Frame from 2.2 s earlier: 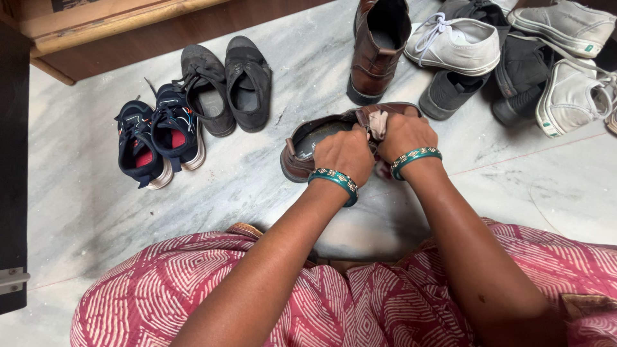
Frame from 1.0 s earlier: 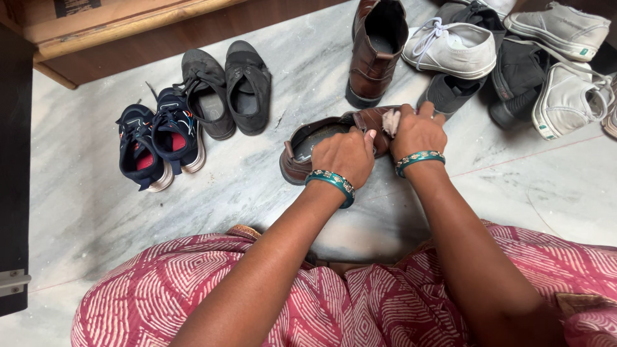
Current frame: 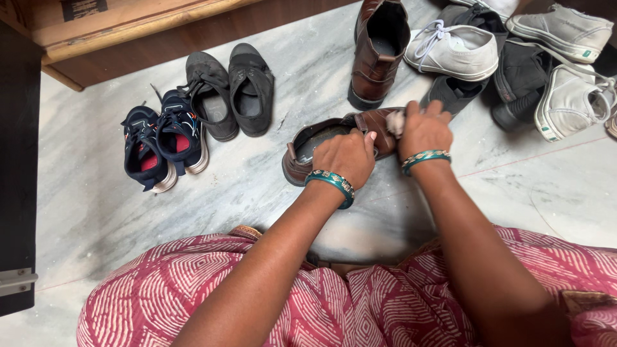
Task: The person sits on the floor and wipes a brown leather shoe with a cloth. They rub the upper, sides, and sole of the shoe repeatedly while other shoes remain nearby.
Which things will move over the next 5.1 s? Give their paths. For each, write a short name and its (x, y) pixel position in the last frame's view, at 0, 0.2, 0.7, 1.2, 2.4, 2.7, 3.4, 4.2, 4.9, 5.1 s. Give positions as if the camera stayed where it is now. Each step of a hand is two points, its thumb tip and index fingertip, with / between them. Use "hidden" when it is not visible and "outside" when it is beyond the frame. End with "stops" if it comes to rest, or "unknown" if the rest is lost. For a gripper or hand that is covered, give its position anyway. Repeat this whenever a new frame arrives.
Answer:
brown leather boot: (351, 141) (350, 141) (351, 143) (348, 141) (341, 150) stops
multicolored patterned cloth: (395, 123) (409, 120) (392, 146) (380, 159) (363, 138) (344, 154) (381, 118) (340, 147) (390, 111) (371, 121)
left hand: (372, 133)/(357, 149) (370, 136)/(358, 150) (371, 136)/(358, 149) (358, 147)/(356, 144) (328, 112)/(322, 120) (329, 109)/(321, 118) (329, 113)/(319, 119) (321, 110)/(309, 122) (336, 115)/(327, 124) (331, 114)/(322, 123)
right hand: (410, 123)/(413, 111) (409, 138)/(428, 111) (382, 149)/(416, 142) (370, 153)/(369, 157) (361, 144)/(361, 117) (351, 187)/(337, 155) (396, 138)/(388, 116) (355, 175)/(345, 154) (404, 124)/(398, 108) (382, 144)/(377, 122)

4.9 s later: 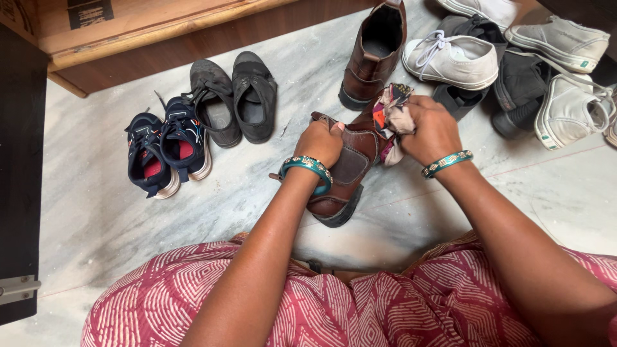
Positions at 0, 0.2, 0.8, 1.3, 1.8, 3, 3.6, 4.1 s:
multicolored patterned cloth: (393, 120) (375, 129) (370, 128) (374, 129) (350, 157) (368, 153) (342, 188) (376, 179)
left hand: (340, 123)/(330, 131) (335, 122)/(325, 130) (341, 122)/(333, 128) (344, 118)/(338, 130) (334, 107)/(336, 131) stops
right hand: (407, 133)/(401, 116) (385, 152)/(381, 130) (385, 152)/(377, 123) (382, 149)/(379, 110) (353, 167)/(350, 135) (371, 163)/(377, 132) (342, 196)/(338, 171) (388, 183)/(375, 167)

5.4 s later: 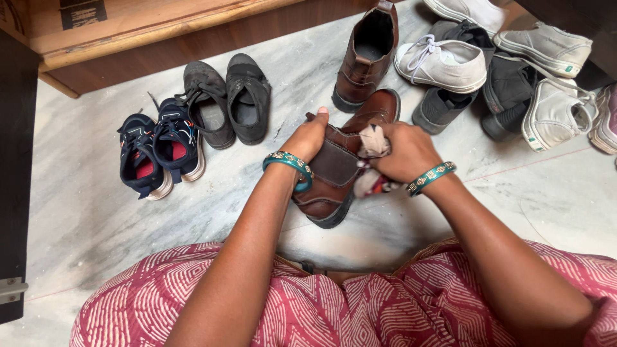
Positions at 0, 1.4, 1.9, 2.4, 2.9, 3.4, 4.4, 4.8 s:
multicolored patterned cloth: (373, 152) (350, 155) (386, 132) (354, 151) (395, 128) (355, 149) (354, 148) (380, 134)
left hand: (324, 108)/(322, 128) (330, 109)/(329, 130) (346, 114)/(337, 128) (332, 109)/(327, 129) (346, 114)/(339, 133) (333, 112)/(333, 130) (336, 111)/(337, 130) (349, 116)/(342, 131)
right hand: (375, 161)/(375, 143) (352, 162)/(340, 134) (390, 142)/(391, 123) (354, 156)/(355, 135) (402, 137)/(399, 110) (352, 150)/(354, 132) (355, 149)/(353, 127) (387, 140)/(386, 119)

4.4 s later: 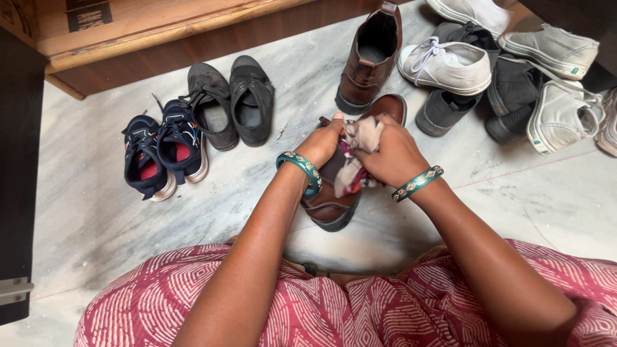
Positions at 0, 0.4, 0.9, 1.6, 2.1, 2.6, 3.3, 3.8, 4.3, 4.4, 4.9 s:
multicolored patterned cloth: (358, 150) (384, 135) (360, 151) (385, 136) (359, 151) (376, 139) (364, 145) (373, 136) (369, 142) (378, 137) (374, 144)
left hand: (340, 112)/(340, 132) (352, 118)/(346, 133) (342, 113)/(338, 134) (348, 117)/(342, 135) (339, 112)/(336, 132) (350, 117)/(347, 135) (349, 117)/(348, 139) (346, 115)/(345, 139) (347, 115)/(346, 137) (351, 116)/(345, 133) (345, 114)/(341, 135)
right hand: (358, 151)/(356, 129) (390, 142)/(389, 121) (365, 157)/(368, 138) (392, 146)/(393, 118) (366, 157)/(359, 133) (388, 152)/(385, 126) (376, 151)/(366, 128) (380, 149)/(378, 127) (380, 149)/(371, 123) (389, 146)/(382, 122) (383, 150)/(389, 136)

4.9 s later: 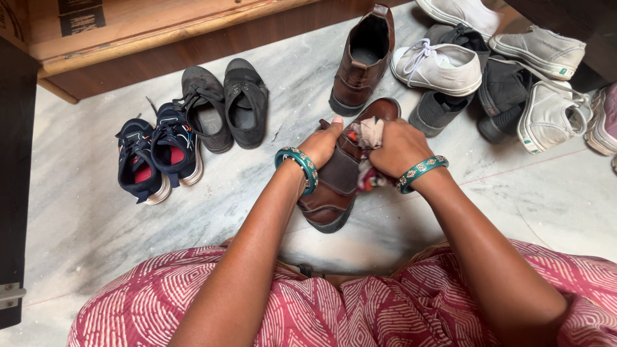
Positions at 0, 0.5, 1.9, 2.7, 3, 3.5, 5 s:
multicolored patterned cloth: (368, 145) (382, 131) (369, 171) (371, 170) (357, 171) (366, 168) (378, 172)
left hand: (339, 116)/(336, 136) (345, 118)/(339, 134) (332, 115)/(336, 136) (338, 116)/(338, 135) (336, 115)/(338, 132) (341, 117)/(348, 140) (343, 115)/(345, 137)
right hand: (377, 151)/(384, 137) (389, 141)/(390, 115) (372, 168)/(382, 163) (375, 164)/(387, 156) (358, 169)/(363, 156) (368, 164)/(380, 149) (378, 167)/(390, 157)

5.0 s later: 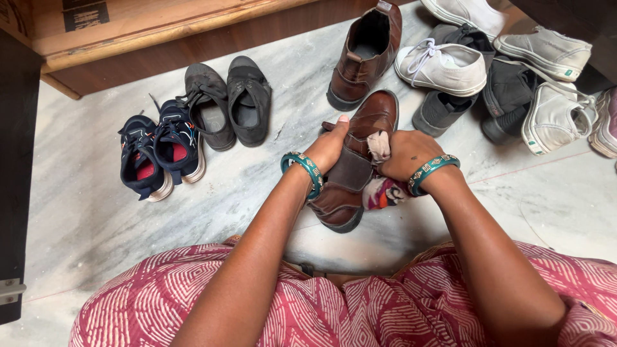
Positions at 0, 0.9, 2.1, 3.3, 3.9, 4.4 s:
brown leather boot: (352, 162) (339, 143) (328, 169) (331, 171) stops
multicolored patterned cloth: (380, 172) (432, 123) (353, 165) (373, 186) (377, 183) (383, 184)
left hand: (345, 114)/(346, 136) (336, 156)/(331, 158) (335, 145)/(330, 154) (331, 147)/(332, 148) stops
right hand: (379, 167)/(391, 157) (444, 127)/(456, 120) (356, 163)/(356, 151) (382, 176)/(380, 167) (378, 177)/(371, 163) (384, 182)/(386, 161)

